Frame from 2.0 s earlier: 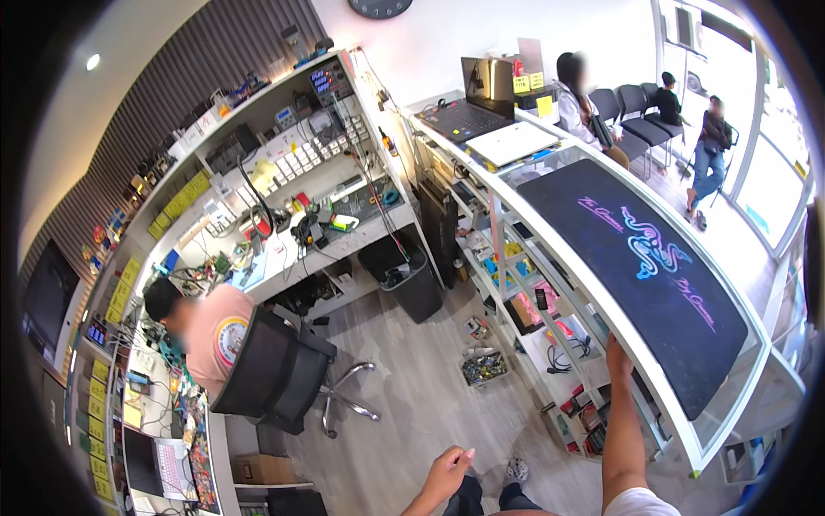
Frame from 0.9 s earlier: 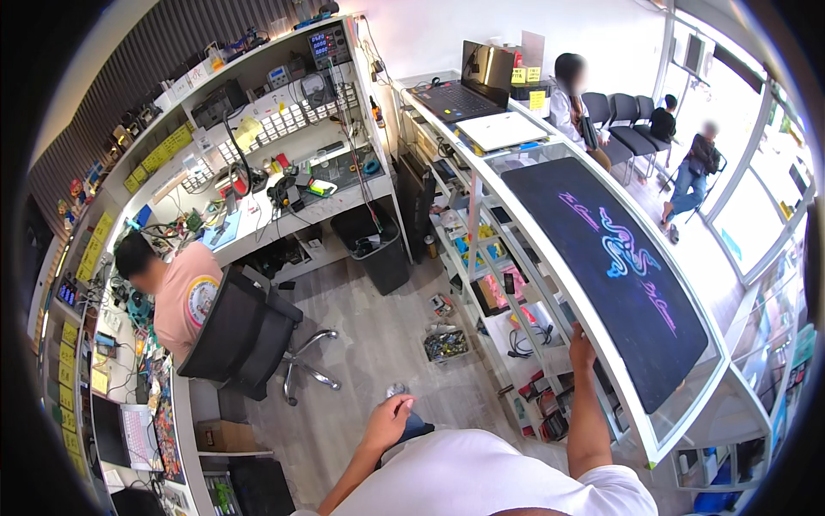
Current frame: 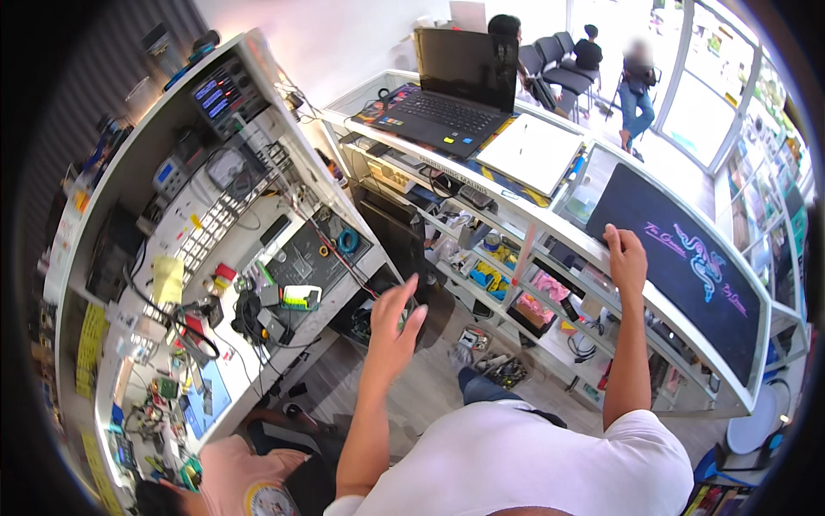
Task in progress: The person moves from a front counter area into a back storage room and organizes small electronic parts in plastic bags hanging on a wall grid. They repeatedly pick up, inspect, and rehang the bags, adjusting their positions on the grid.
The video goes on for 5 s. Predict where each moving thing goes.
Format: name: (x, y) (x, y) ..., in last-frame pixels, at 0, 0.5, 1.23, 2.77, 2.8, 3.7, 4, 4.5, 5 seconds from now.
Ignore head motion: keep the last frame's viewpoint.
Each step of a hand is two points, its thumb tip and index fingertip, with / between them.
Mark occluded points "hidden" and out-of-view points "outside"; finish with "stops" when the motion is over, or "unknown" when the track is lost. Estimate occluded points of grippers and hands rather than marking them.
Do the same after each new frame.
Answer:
left hand: (423, 312)/(416, 284) (451, 159)/(447, 143) (448, 169)/(447, 145) (413, 104)/(417, 100) (413, 104)/(417, 100) (431, 67)/(427, 60) (588, 201)/(595, 203) (587, 484)/(580, 479) outside/(603, 515)
right hand: (611, 228)/(611, 237) (631, 238)/(629, 248) (649, 245)/(649, 261) (640, 247)/(640, 263) (640, 247)/(640, 263) (637, 239)/(635, 256) (641, 285)/(633, 289) outside outside

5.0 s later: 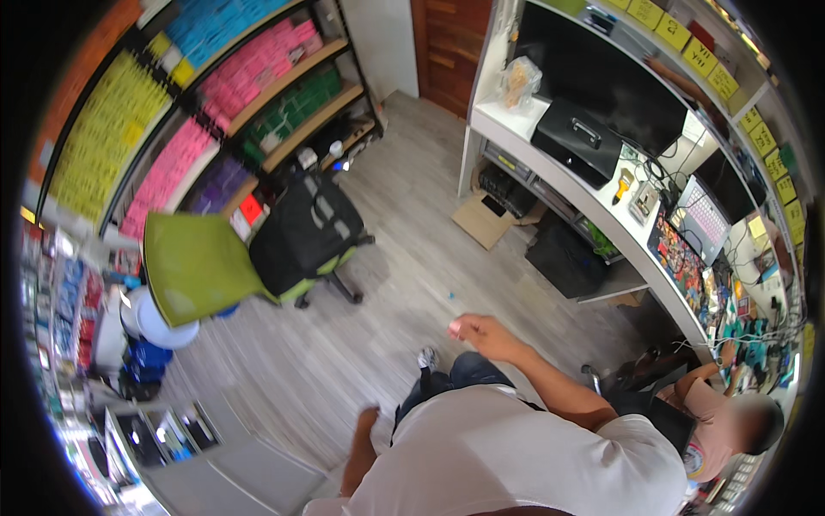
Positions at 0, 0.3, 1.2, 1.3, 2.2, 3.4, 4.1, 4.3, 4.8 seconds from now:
wooden door: (451, 54) (451, 54) outside outside outside (497, 91) (497, 91) (497, 91) hidden
left hand: (377, 403)/(377, 401) (303, 166)/(309, 170) outside outside outside (411, 84)/(413, 88) (444, 54)/(440, 59) (478, 30)/(478, 35) (515, 61)/(515, 65)
right hand: (456, 325)/(453, 331) (460, 197)/(457, 206) (423, 60)/(415, 76) (420, 61)/(413, 76) outside (418, 159)/(414, 166) (489, 50)/(491, 55) (502, 24)/(504, 28) (573, 38)/(572, 41)

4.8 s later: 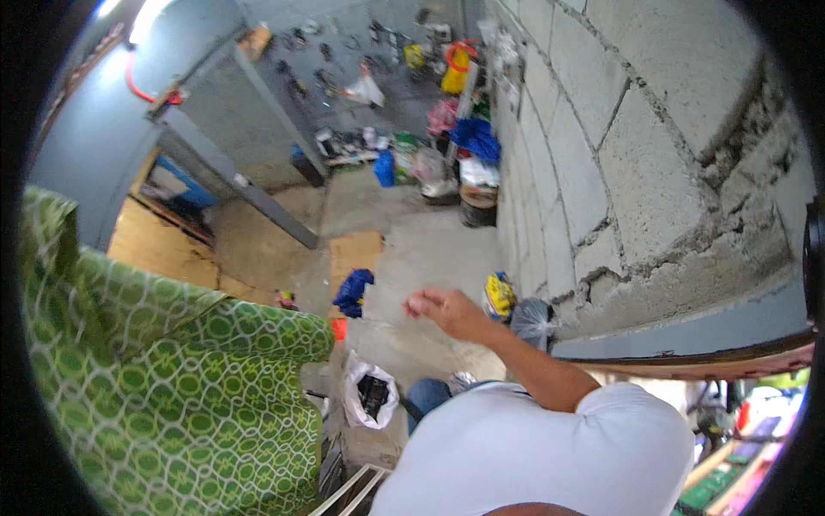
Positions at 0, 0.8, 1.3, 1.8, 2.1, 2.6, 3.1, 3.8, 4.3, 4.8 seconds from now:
left hand: (395, 425)/(395, 422) (339, 267)/(341, 275) (374, 256)/(373, 262) (411, 215)/(411, 216) (403, 207)/(402, 210) (407, 207)/(405, 210) (445, 179)/(444, 181) (457, 166)/(458, 169) (447, 162)/(446, 165) (478, 81)/(480, 74)
right hand: (417, 303)/(410, 307) (616, 154)/(625, 154) (551, 118)/(557, 113) (570, 127)/(571, 108) (573, 128)/(572, 110) (581, 124)/(582, 111) unknown

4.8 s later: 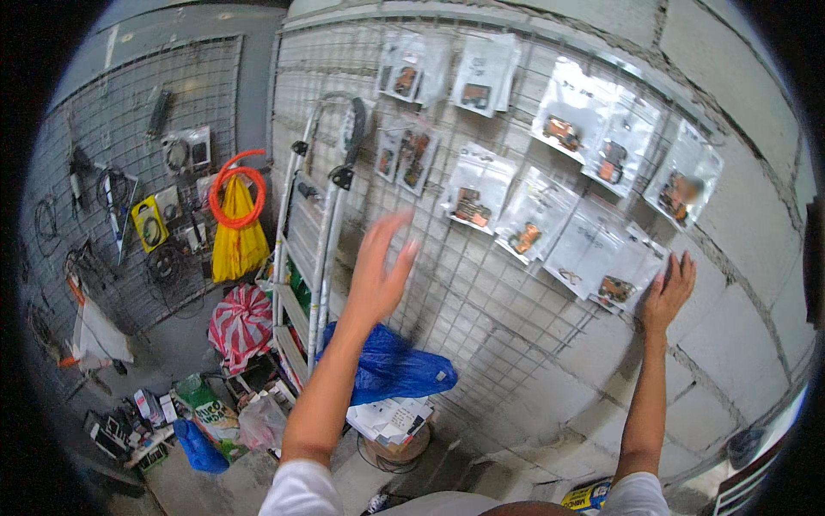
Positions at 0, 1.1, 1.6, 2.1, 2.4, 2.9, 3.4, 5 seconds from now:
plastic parts bag labeled C11: (476, 190) (476, 190) (476, 190) (476, 190) (476, 190) (475, 189) (459, 188) (446, 194)
plastic bag with dark phone part: hidden hidden hidden hidden hidden hidden (475, 187) (429, 193)
plastic bag with small gray board: (482, 75) (435, 64) (432, 82) (432, 82) (432, 82) (432, 82) (432, 82) hidden
left hand: (408, 248)/(402, 218) (469, 89)/(469, 58) (464, 127)/(453, 93) (419, 386)/(421, 376) (445, 286)/(446, 277) (451, 220)/(459, 224) (420, 209)/(430, 215) (402, 197)/(418, 205)
right hand: (660, 271)/(674, 252) (662, 269)/(676, 249) (664, 274)/(678, 253) (661, 270)/(673, 249) (658, 269)/(672, 250) (657, 269)/(672, 250) (660, 271)/(676, 251) (440, 254)/(444, 227)

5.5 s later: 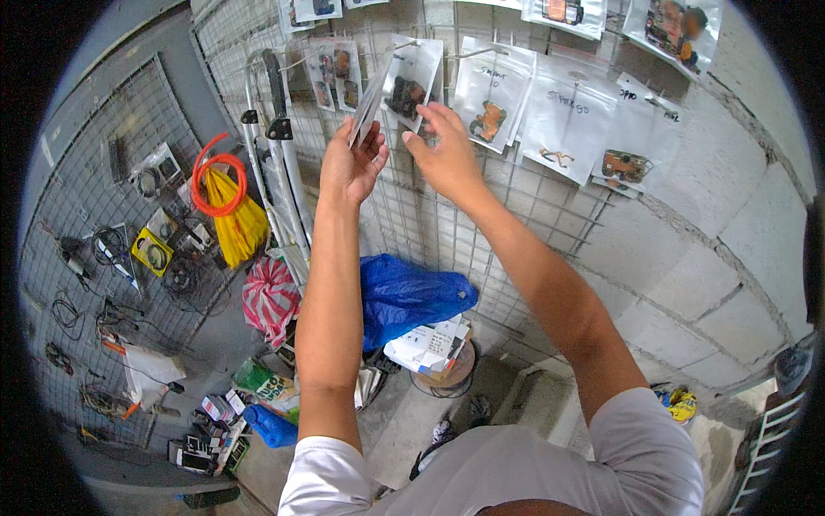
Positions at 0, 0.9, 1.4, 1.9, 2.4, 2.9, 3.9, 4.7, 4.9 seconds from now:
plastic parts bag labeled C11: (367, 101) (381, 101) (400, 87) stops
plastic parts bag labeled Smart 10: (492, 94) (492, 94) (490, 100) (451, 94) (446, 96) (446, 99) (491, 107) stops
plastic parts bag labeled Oppo A16k: (637, 135) (637, 135) (637, 135) (637, 135) (637, 135) (637, 135) (637, 135) (635, 146) (616, 141)
plastic parts bag with yellow sticker: hidden hidden hidden (498, 92) (488, 86) (455, 99) hidden hidden hidden
plastic bag with black and copper board: (410, 83) (394, 109) hidden hidden hidden hidden hidden hidden hidden
left hand: (347, 118)/(368, 122) (361, 132)/(374, 131) (465, 138)/(476, 141) (413, 119)/(423, 128) (411, 122)/(424, 130) (414, 120)/(420, 126) (540, 194)/(549, 194) (596, 177)/(602, 183) (575, 150)/(593, 163)
right hand: (409, 137)/(424, 109) (398, 163)/(404, 139) (507, 215)/(504, 195) (495, 172)/(506, 137) (475, 145)/(490, 123) (468, 170)/(470, 134) (653, 191)/(663, 184) (647, 175)/(644, 178) (625, 183)/(618, 181)

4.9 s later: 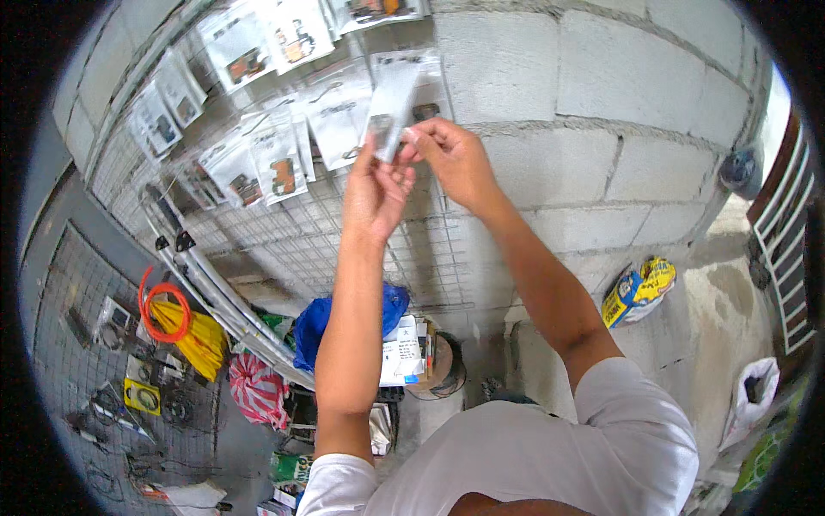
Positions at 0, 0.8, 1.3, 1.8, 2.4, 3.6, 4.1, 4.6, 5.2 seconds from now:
plastic parts bag labeled Oppo A16k: (391, 110) (373, 115) (381, 110) (383, 113) (384, 112) (448, 83) stops
plastic parts bag labeled Vivo Y17: (378, 13) (378, 13) (378, 13) (378, 13) (378, 13) outside outside outside outside
plastic parts bag labeled C51: (429, 90) (411, 100) (395, 101) (379, 119) (380, 118) hidden hidden hidden hidden
plastic bag with copper-colored part: hidden hidden (426, 87) (410, 99) (391, 111) hidden hidden hidden hidden
left hand: (366, 137)/(390, 136) (349, 149)/(365, 149) (360, 148)/(374, 145) (357, 148)/(371, 148) (360, 148)/(374, 144) (355, 39)/(322, 40) (302, 15)/(319, 29) (284, 24)/(307, 28) (279, 22)/(302, 26)
right hand: (412, 134)/(414, 136) (429, 125)/(443, 121) (408, 135)/(418, 137) (426, 124)/(451, 105) (410, 131)/(417, 127) (415, 7)/(423, 3) outside/(398, 1) outside/(408, 5) outside/(377, 9)

